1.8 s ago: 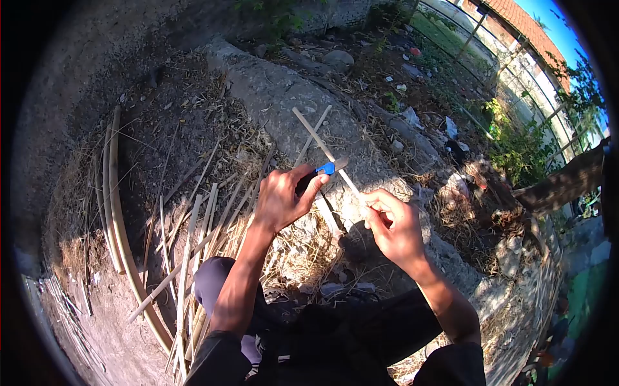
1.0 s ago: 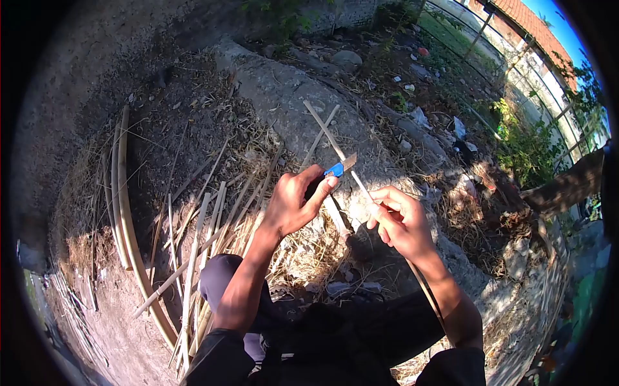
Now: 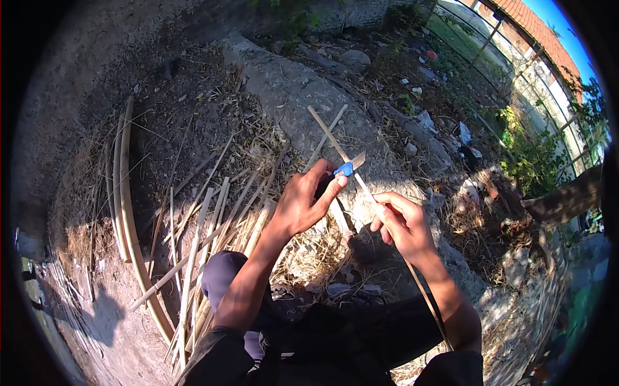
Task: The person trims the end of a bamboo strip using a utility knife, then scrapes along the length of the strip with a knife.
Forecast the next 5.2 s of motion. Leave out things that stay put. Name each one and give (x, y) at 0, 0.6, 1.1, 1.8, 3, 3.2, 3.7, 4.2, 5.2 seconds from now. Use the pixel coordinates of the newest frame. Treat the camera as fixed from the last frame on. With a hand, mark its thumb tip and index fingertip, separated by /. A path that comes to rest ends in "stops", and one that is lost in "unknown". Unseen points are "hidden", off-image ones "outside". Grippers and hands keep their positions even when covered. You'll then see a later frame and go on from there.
blue utility knife: (338, 175) (338, 173) (309, 149) (342, 177) (336, 167) (289, 142) (325, 167) (381, 180) (424, 231)
thin bamboo strip: (377, 207) (383, 205) (374, 214) (387, 210) (382, 206) (375, 221) (403, 205) (426, 216) (481, 229)
left hand: (343, 179)/(332, 179) (345, 176)/(335, 178) (317, 150)/(308, 161) (350, 180)/(336, 180) (337, 166)/(323, 174) (294, 140)/(287, 156) (333, 167)/(318, 181) (383, 183)/(368, 197) (426, 238)/(405, 241)
right hand: (379, 208)/(370, 202) (382, 207)/(376, 200) (376, 217)/(371, 210) (385, 207)/(380, 200) (382, 209)/(379, 199) (378, 226)/(376, 215) (400, 201)/(397, 193) (426, 222)/(424, 214) (483, 230)/(481, 224)

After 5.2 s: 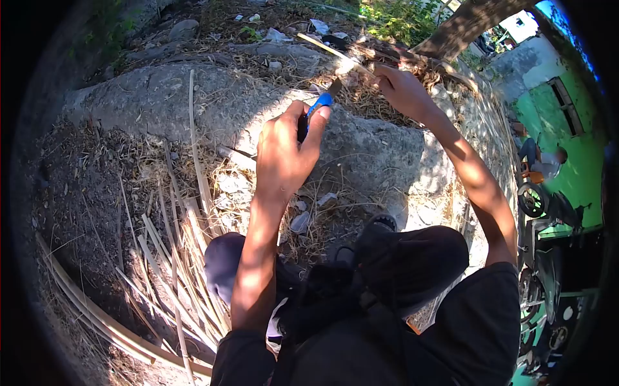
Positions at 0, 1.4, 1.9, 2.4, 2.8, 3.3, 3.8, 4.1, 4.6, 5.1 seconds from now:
blue utility knife: (318, 107) (375, 86) (434, 92) (462, 118) (431, 105) (463, 129) (460, 135) (458, 142) stops
thin bamboo strip: (378, 79) (434, 94) (447, 109) (471, 121) (454, 97) (474, 121) (471, 138) (471, 140) (465, 139) (465, 139)
left hand: (324, 110)/(308, 129) (383, 90)/(365, 99) (446, 96)/(423, 104) (469, 122)/(459, 119) (438, 110)/(429, 113) (468, 134)/(459, 132) (464, 139)/(458, 137) (463, 147)/(454, 145) stops
right hand: (381, 79)/(376, 76) (441, 99)/(432, 97) (452, 113)/(446, 108) (473, 126)/(467, 117) (457, 98)/(446, 91) (478, 124)/(469, 116) (474, 140)/(466, 138) (474, 142)/(467, 134) (470, 145)/(461, 137) (470, 144)/(461, 137)

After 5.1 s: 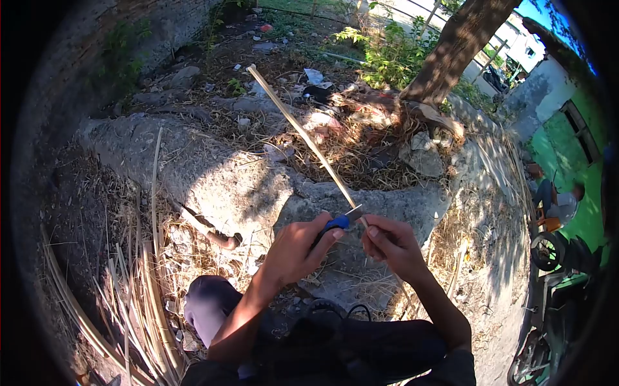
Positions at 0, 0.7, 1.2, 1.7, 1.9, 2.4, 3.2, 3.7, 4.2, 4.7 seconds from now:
blue utility knife: (332, 226) (339, 227) (339, 226) (314, 204) (268, 179) (307, 212) (289, 200) (337, 209) (367, 182) (370, 175)
thin bamboo strip: (363, 221) (371, 219) (368, 220) (367, 231) (367, 239) (365, 215) (276, 199) (265, 207) (327, 180) (337, 157)
left hand: (340, 235)/(331, 232) (348, 234)/(333, 235) (345, 233)/(328, 233) (322, 208)/(309, 215) (271, 181)/(267, 197) (303, 193)/(317, 224) (283, 196)/(303, 192) (276, 210)/(280, 219) (284, 214)/(259, 179) (341, 249)/(346, 239)
right hand: (370, 230)/(356, 218) (375, 223)/(368, 220) (371, 226)/(370, 225) (371, 232)/(369, 233) (369, 241)/(365, 243) (369, 222)/(365, 223) (287, 225)/(286, 213) (317, 235)/(328, 223) (332, 197)/(350, 195) (334, 192)/(345, 186)

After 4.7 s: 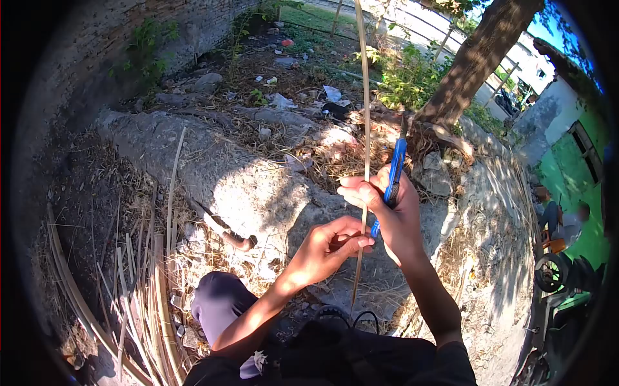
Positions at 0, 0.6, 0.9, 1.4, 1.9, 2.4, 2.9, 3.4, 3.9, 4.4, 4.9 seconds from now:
blue utility knife: (395, 174) (395, 181) (398, 180) (487, 103) (407, 127) (379, 183) (354, 228) (349, 232) (350, 224) (409, 170) (348, 227)
thin bamboo strip: (367, 159) (356, 161) (360, 161) (437, 94) (356, 116) (318, 209) (325, 229) (326, 233) (324, 236) (335, 250) (324, 236)
left hand: (364, 241)/(368, 234) (355, 231)/(367, 229) (359, 236)/(366, 224) (347, 215)/(329, 178) (305, 210)/(264, 149) (312, 221)/(331, 233) (323, 235)/(333, 245) (325, 242)/(331, 248) (324, 243)/(325, 252) (334, 254)/(336, 268) (320, 241)/(334, 252)
right hand: (365, 186)/(373, 183) (365, 195)/(371, 186) (363, 192)/(374, 187) (455, 84)/(471, 91) (381, 105)/(394, 108) (359, 193)/(361, 187) (354, 232)/(354, 223) (344, 237)/(349, 227) (345, 230)/(351, 217) (407, 167)/(402, 173) (343, 235)/(348, 225)

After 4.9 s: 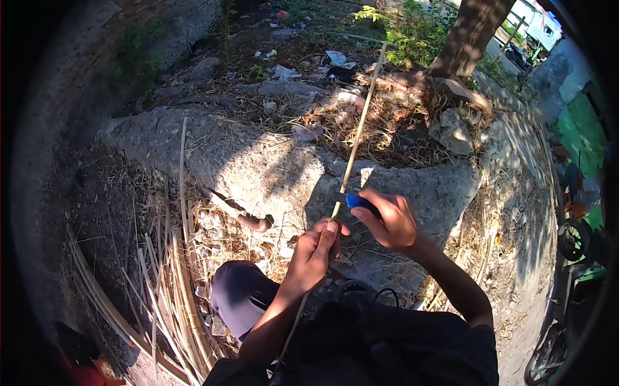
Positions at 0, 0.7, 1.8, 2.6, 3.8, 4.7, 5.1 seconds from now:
blue utility knife: (361, 203) (353, 216) (390, 163) (350, 210) (417, 138) (354, 211) (379, 168)
thin bamboo strip: (334, 216) (332, 222) (345, 216) (329, 217) (332, 219) (331, 218) (339, 228)
left hand: (329, 222)/(346, 233) (337, 230)/(339, 239) (339, 230)/(356, 233) (328, 225)/(332, 226) (333, 226)/(336, 233) (332, 229)/(333, 231) (338, 240)/(337, 243)
right hand: (355, 213)/(361, 200) (349, 225)/(354, 212) (366, 173)/(360, 165) (347, 218)/(350, 206) (420, 124)/(403, 136) (350, 222)/(356, 208) (373, 173)/(380, 170)

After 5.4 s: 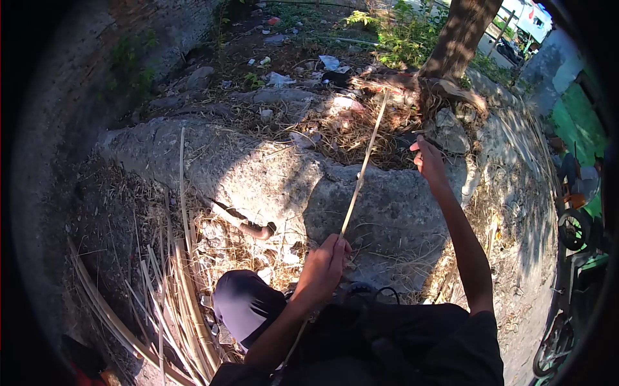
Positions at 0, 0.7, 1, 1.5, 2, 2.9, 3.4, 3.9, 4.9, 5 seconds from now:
blue utility knife: (422, 143) (358, 213) (356, 214) (422, 148) (396, 176) (399, 169) (374, 214) (376, 201) (356, 222) (355, 221)
thin bamboo strip: (341, 234) (338, 224) (334, 225) (344, 231) (357, 238) (349, 228) (345, 225) (341, 225) (338, 222) (338, 221)
left hand: (343, 241)/(344, 250) (336, 229)/(343, 240) (334, 236)/(334, 238) (343, 236)/(348, 247) (354, 244)/(358, 248) (349, 238)/(349, 236) (344, 231)/(349, 230) (343, 230)/(341, 229) (338, 230)/(340, 241) (337, 229)/(340, 240)
right hand: (421, 136)/(412, 151) (353, 225)/(357, 211) (350, 225)/(354, 217) (420, 135)/(412, 149) (383, 175)/(374, 174) (372, 181)/(370, 167) (370, 218)/(368, 205) (373, 208)/(373, 200) (354, 230)/(354, 216) (353, 228)/(352, 215)

